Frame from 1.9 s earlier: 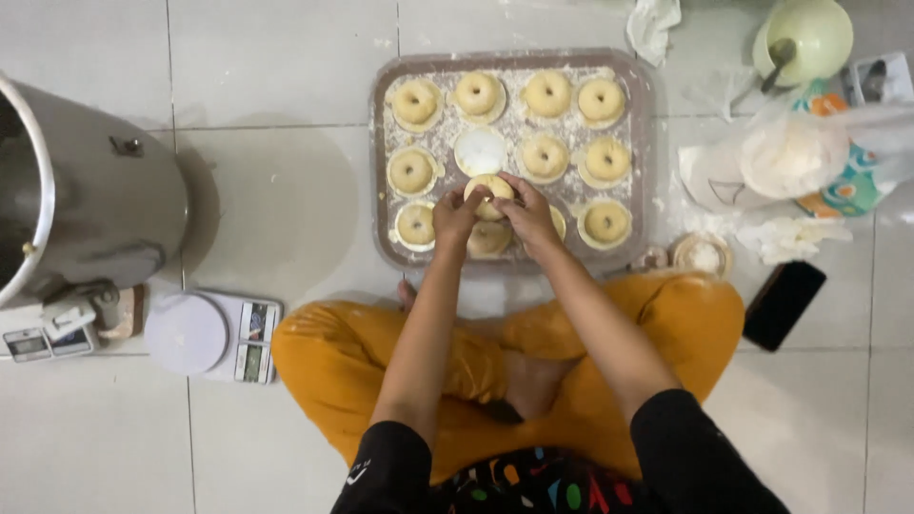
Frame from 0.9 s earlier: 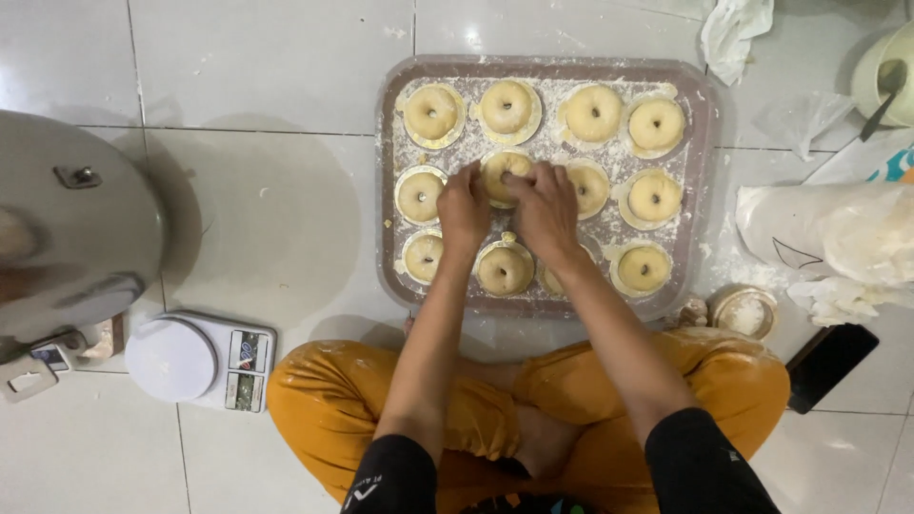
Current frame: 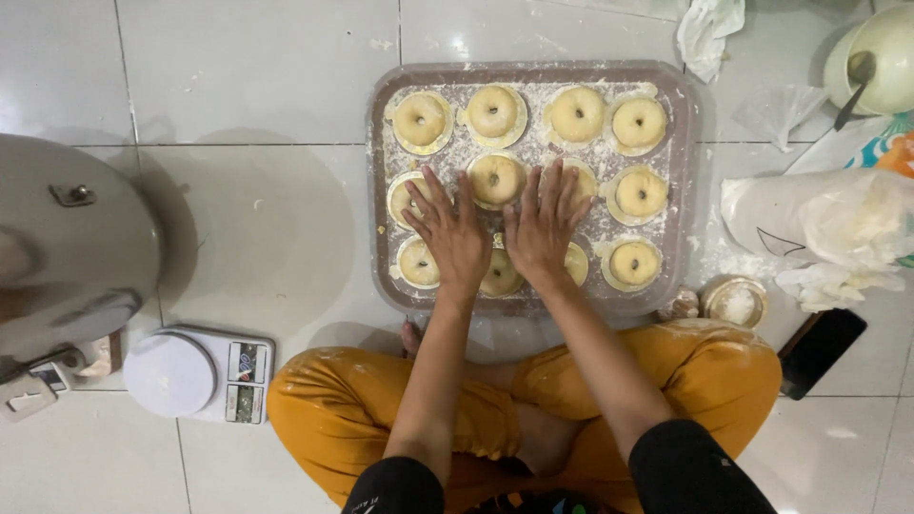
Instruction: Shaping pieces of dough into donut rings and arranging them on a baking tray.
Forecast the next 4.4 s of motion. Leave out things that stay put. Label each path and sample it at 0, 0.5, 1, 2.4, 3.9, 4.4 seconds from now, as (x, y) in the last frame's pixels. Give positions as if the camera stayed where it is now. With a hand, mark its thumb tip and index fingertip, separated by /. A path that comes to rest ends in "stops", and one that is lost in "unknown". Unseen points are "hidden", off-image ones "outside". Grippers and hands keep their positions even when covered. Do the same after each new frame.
dough ring: (493, 111) (493, 111) (493, 111) (495, 133) outside outside
left hand: (474, 218)/(463, 174) (486, 210)/(487, 176) (470, 220)/(444, 188) (435, 214)/(437, 187) outside outside
right hand: (507, 204)/(534, 166) (521, 205)/(532, 162) (512, 216)/(498, 188) (496, 145)/(494, 105) outside outside

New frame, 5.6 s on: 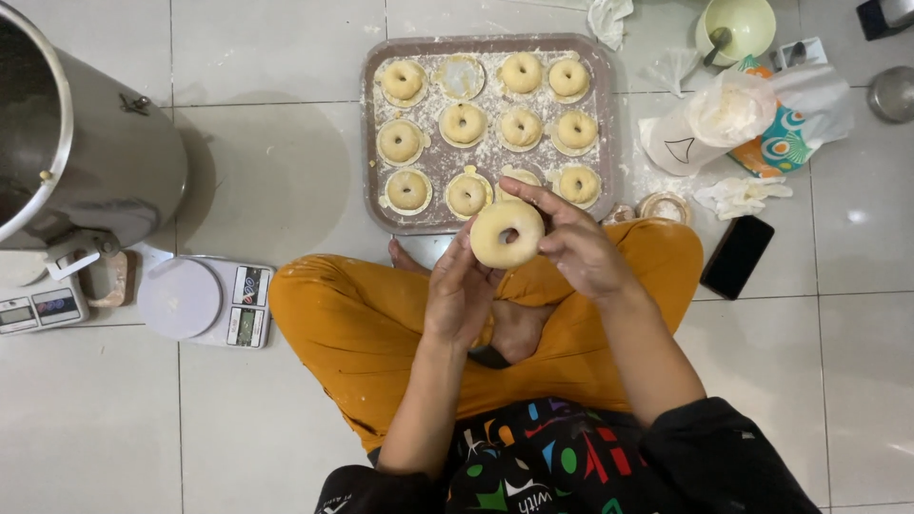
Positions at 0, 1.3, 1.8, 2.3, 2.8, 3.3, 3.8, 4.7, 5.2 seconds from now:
dough ring: (507, 234) (495, 187) (505, 187) (491, 182) (474, 108) (458, 66) stops
left hand: (466, 240)/(479, 213) (454, 165)/(485, 172) (486, 207)/(484, 180) (464, 197)/(465, 178) (469, 98)/(460, 103) (456, 65)/(439, 61) (441, 81)/(427, 66) (366, 159)/(359, 172) (355, 175)/(348, 168)
right hand: (544, 241)/(507, 180) (502, 186)/(497, 151) (512, 179)/(501, 157) (523, 179)/(502, 144) (479, 108)/(484, 87) (464, 68)/(473, 48) (491, 65)/(483, 32) (605, 163)/(616, 156) (592, 165)/(599, 152)

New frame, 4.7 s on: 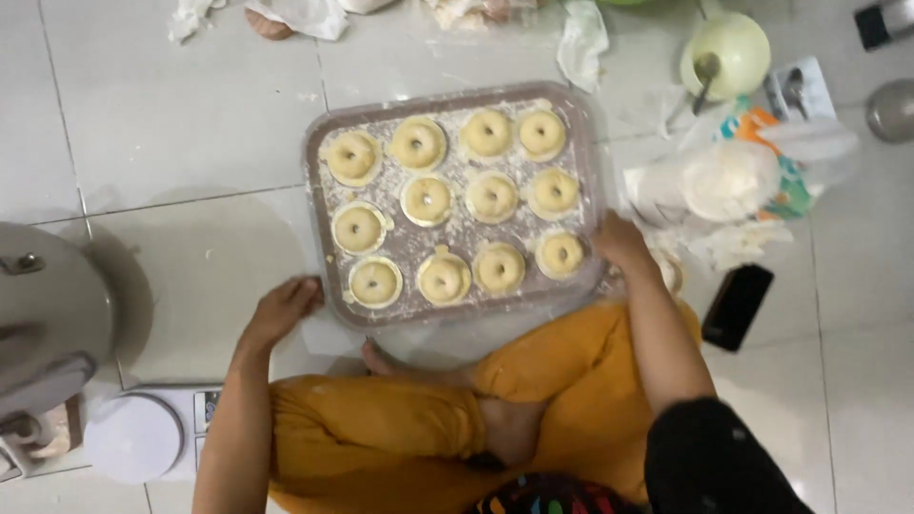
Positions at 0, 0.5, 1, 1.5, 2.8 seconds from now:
right hand: (594, 230)/(605, 216) (581, 246)/(587, 225) (587, 244)/(593, 229) (587, 235)/(589, 220) (580, 251)/(592, 224)

